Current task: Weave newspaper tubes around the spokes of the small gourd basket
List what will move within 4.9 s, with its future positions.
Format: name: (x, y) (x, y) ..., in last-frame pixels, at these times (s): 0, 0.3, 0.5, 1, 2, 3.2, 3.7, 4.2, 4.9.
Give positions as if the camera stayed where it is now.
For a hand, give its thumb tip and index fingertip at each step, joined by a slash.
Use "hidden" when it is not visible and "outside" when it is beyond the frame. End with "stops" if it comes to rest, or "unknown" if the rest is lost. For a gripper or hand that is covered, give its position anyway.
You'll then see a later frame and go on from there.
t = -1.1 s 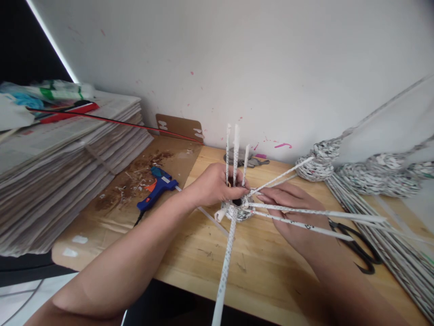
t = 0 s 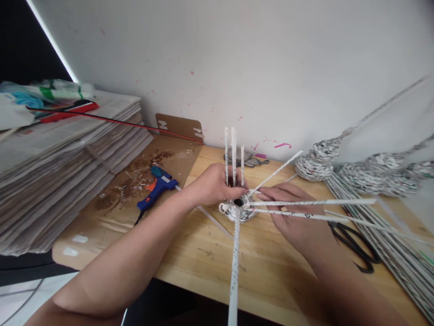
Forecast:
small woven newspaper basket with spokes: (239, 209) (239, 210) (241, 211) (241, 209) (246, 212) (248, 211) (248, 211) (244, 213) (242, 217)
right hand: (266, 198)/(256, 196) (266, 198)/(256, 196) (265, 199)/(255, 200) (259, 198)/(254, 196) (262, 203)/(259, 206) (260, 201)/(251, 200) (259, 201)/(251, 203) (255, 196)/(252, 205) (273, 185)/(267, 182)

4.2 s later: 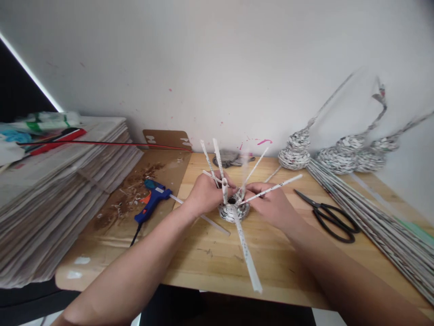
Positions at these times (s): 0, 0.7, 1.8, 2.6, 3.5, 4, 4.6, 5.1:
left hand: (236, 191)/(232, 189) (233, 196)/(235, 194) (235, 195)/(236, 195) (240, 199)/(240, 196) (238, 197)/(240, 194) (236, 195)/(240, 193) (237, 194)/(241, 193) (237, 192)/(237, 197)
right hand: (241, 191)/(240, 200) (252, 179)/(249, 177) (239, 194)/(242, 177) (254, 186)/(262, 167) (247, 194)/(251, 183) (250, 197)/(248, 196) (251, 196)/(248, 201) (252, 199)/(251, 201)

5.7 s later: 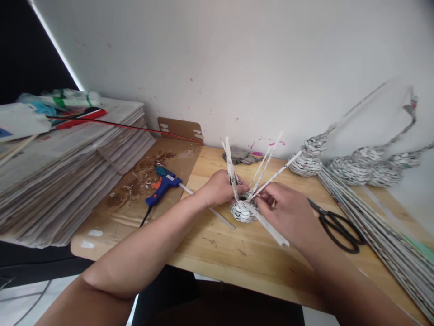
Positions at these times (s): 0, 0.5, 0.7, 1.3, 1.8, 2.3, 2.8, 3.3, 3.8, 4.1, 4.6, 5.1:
small woven newspaper basket with spokes: (243, 208) (244, 207) (244, 208) (245, 197) (246, 197) (243, 202) (245, 201) (246, 200) (249, 200) stops
left hand: (249, 190)/(248, 193) (249, 190)/(249, 191) (248, 190)/(248, 192) (249, 185)/(250, 183) (250, 185)/(251, 186) (249, 189)/(242, 192) (250, 188)/(244, 189) (248, 186)/(242, 188) (250, 189)/(247, 192) (250, 189)/(247, 191) (248, 188)/(243, 189) (252, 189)/(246, 190)
right hand: (260, 198)/(257, 198) (261, 200)/(257, 203) (260, 201)/(257, 206) (252, 190)/(253, 193) (260, 185)/(254, 195) (254, 193)/(250, 199) (250, 188)/(253, 192) (252, 185)/(251, 183) (257, 182)/(257, 185) (258, 181)/(261, 187) (259, 187)/(262, 191) (259, 180)/(266, 190)

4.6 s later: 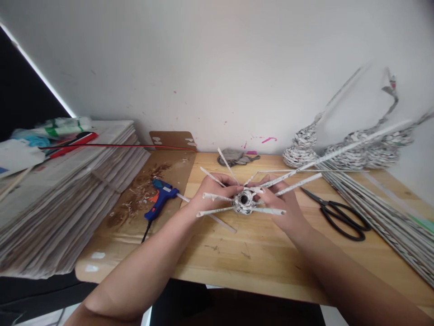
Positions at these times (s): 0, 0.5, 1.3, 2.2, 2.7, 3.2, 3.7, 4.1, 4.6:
left hand: (244, 189)/(239, 191) (247, 189)/(242, 191) (246, 188)/(241, 191) (251, 190)/(243, 195) (248, 188)/(245, 190) (247, 188)/(244, 189) (242, 184)/(240, 182) stops
right hand: (254, 188)/(257, 191) (252, 181)/(261, 189) (251, 183)/(251, 181) (253, 178)/(258, 189) (250, 184)/(255, 194) (250, 184)/(253, 185) (250, 185)/(249, 183) (255, 184)/(257, 186) (246, 187)/(249, 189)

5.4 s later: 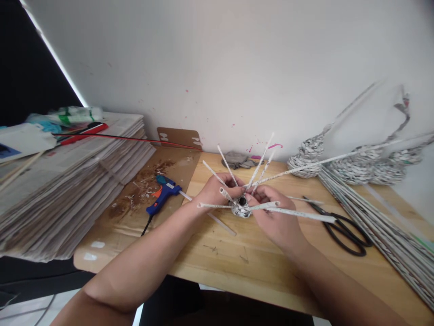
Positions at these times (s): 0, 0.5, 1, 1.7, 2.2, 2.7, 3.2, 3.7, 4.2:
right hand: (247, 196)/(249, 199) (251, 189)/(253, 193) (255, 183)/(260, 188) (256, 188)/(254, 187) (248, 203)/(250, 187) (261, 200)/(252, 195) (254, 191)/(253, 193) (258, 198)/(254, 201) (263, 185)/(261, 183)

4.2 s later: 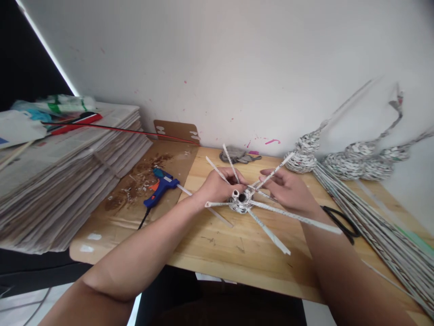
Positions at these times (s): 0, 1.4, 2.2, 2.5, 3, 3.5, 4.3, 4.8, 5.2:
right hand: (260, 178)/(258, 177) (256, 189)/(252, 190) (257, 182)/(253, 179) (252, 184)/(251, 189) (253, 184)/(248, 186) (253, 197)/(256, 201) (257, 189)/(252, 194) (252, 187)/(254, 200) (250, 185)/(249, 186)

